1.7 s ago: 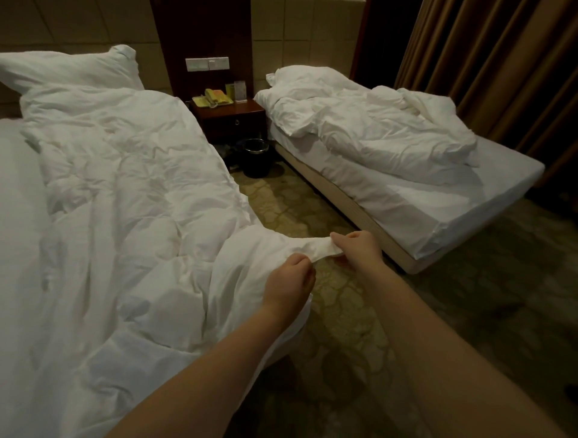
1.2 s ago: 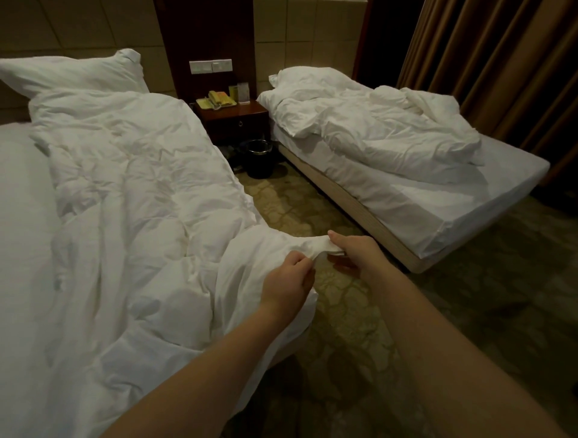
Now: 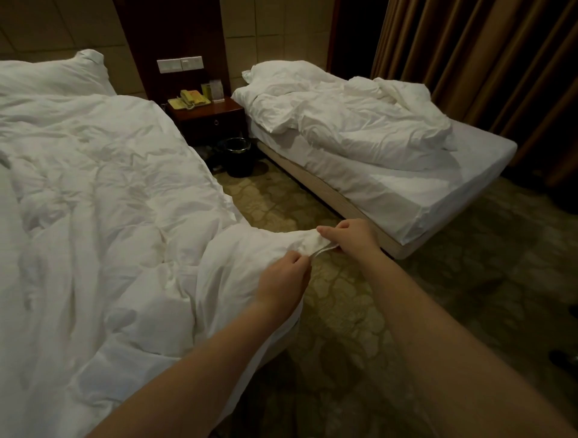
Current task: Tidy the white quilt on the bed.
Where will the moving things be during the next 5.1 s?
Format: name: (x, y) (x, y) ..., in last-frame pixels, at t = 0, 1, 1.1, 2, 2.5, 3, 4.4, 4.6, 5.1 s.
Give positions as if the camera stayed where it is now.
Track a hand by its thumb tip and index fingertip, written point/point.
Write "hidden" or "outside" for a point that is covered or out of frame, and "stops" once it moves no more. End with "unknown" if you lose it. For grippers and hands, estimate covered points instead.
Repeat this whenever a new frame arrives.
white quilt: (131, 230) (120, 231) (114, 236) (102, 244) (103, 245) (71, 194) (44, 196) (42, 192) (93, 210)
left hand: (307, 274)/(305, 273) (291, 251)/(289, 254) (288, 249)/(289, 246) (226, 284)/(223, 277) (203, 292)/(205, 295) (99, 184)/(103, 197) (98, 209)/(91, 202) (83, 212)/(70, 212) (97, 273)/(103, 270)
right hand: (317, 228)/(330, 238) (291, 244)/(285, 254) (290, 235)/(282, 241) (271, 195)/(265, 198) (283, 193)/(280, 199) (254, 168)/(256, 176) (108, 192)/(118, 198) (88, 178)/(104, 184) (134, 152)/(141, 158)

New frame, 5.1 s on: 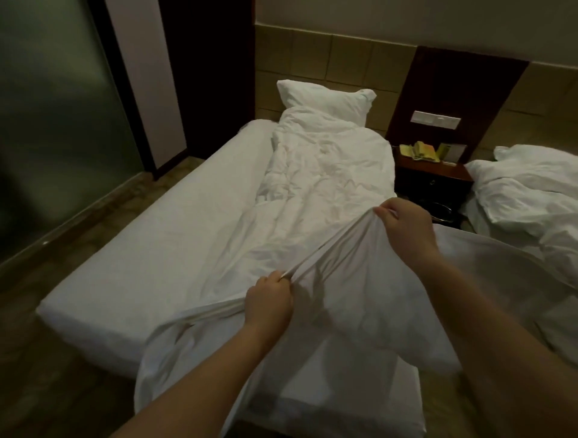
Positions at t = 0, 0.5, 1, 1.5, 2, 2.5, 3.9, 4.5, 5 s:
white quilt: (316, 230) (303, 183) (303, 178) (297, 162) (314, 157) (320, 149) (267, 153) (255, 184) (233, 240)
left hand: (285, 278)/(288, 276) (254, 135)/(265, 134) (313, 166)/(314, 173) (297, 173)/(291, 183) (284, 174)/(280, 174) (276, 155)/(278, 159) (260, 170)/(260, 177) (199, 217)/(194, 215) (135, 282)/(139, 269)
right hand: (379, 204)/(379, 210) (401, 129)/(400, 134) (381, 179)/(373, 170) (289, 182)/(296, 180) (326, 149)/(333, 154) (342, 145)/(347, 146) (265, 188)/(275, 183) (253, 230)/(263, 226) (236, 333)/(267, 291)

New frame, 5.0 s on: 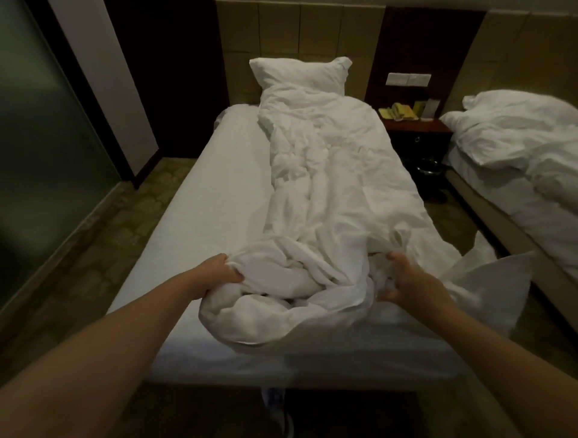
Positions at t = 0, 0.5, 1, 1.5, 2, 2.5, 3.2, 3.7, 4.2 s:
white quilt: (339, 212) (336, 242) (351, 288) (375, 310) (333, 295) (265, 268) (263, 269) (260, 262) (262, 274)
left hand: (247, 276)/(236, 264) (91, 322)/(79, 316) (185, 395)/(181, 379) (217, 396)/(213, 380) (174, 420)/(175, 395) (64, 399)/(83, 370) (87, 411)/(75, 397) (99, 415)/(100, 431) outside
right hand: (372, 297)/(385, 252) outside/(576, 400) (458, 437)/(454, 409) outside (269, 408)/(246, 425) (275, 395)/(273, 381) outside/(261, 430) outside/(258, 437) (242, 428)/outside

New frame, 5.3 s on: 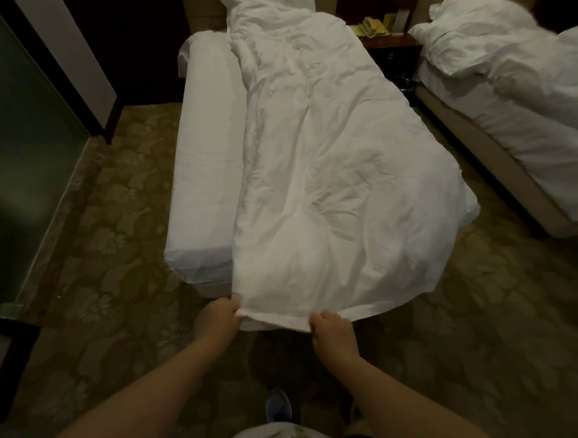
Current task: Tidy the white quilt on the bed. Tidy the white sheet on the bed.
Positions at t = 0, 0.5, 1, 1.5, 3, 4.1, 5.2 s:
white quilt: (330, 154) (333, 139) (333, 139) (333, 139) (333, 139) (265, 14) outside
left hand: (242, 309)/(240, 321) (240, 290)/(235, 289) (229, 174)/(228, 183) (107, 94)/(111, 100) outside (241, 16)/(245, 21) outside
right hand: (315, 332)/(313, 329) (308, 295)/(307, 297) (279, 168)/(277, 166) (148, 86)/(148, 83) (181, 0)/outside (244, 6)/(251, 14) outside

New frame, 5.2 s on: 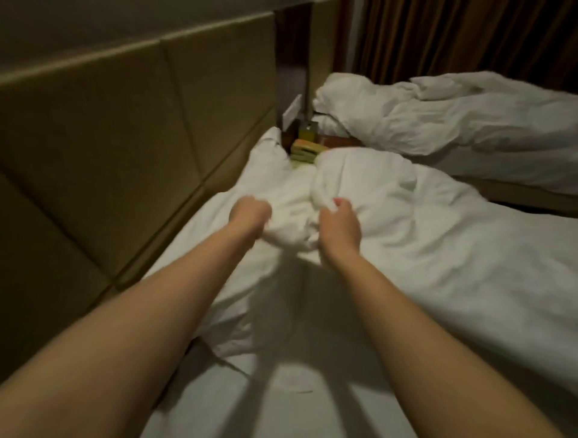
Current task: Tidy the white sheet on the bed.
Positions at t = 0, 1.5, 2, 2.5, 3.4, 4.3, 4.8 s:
white quilt: (470, 253) outside outside outside (547, 399) (455, 347) (438, 369)
left hand: (266, 208)/(265, 206) outside outside outside outside/(327, 402) (284, 392)/(270, 380) (166, 427)/(159, 401)
right hand: (328, 200)/(331, 193) outside outside outside outside/(415, 414) (288, 413)/(324, 373) outside/(212, 401)

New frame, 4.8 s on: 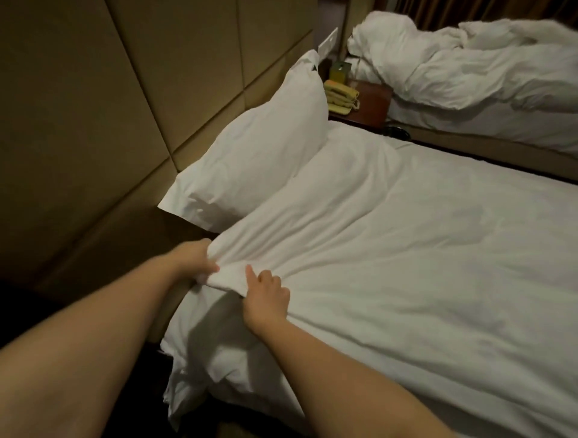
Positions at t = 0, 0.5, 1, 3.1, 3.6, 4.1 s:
white quilt: (443, 271) (559, 307) (559, 307) outside outside outside
left hand: (217, 271)/(210, 255) (326, 267)/(326, 236) outside outside outside unknown
right hand: (250, 288)/(252, 260) (350, 280)/(362, 248) outside unknown

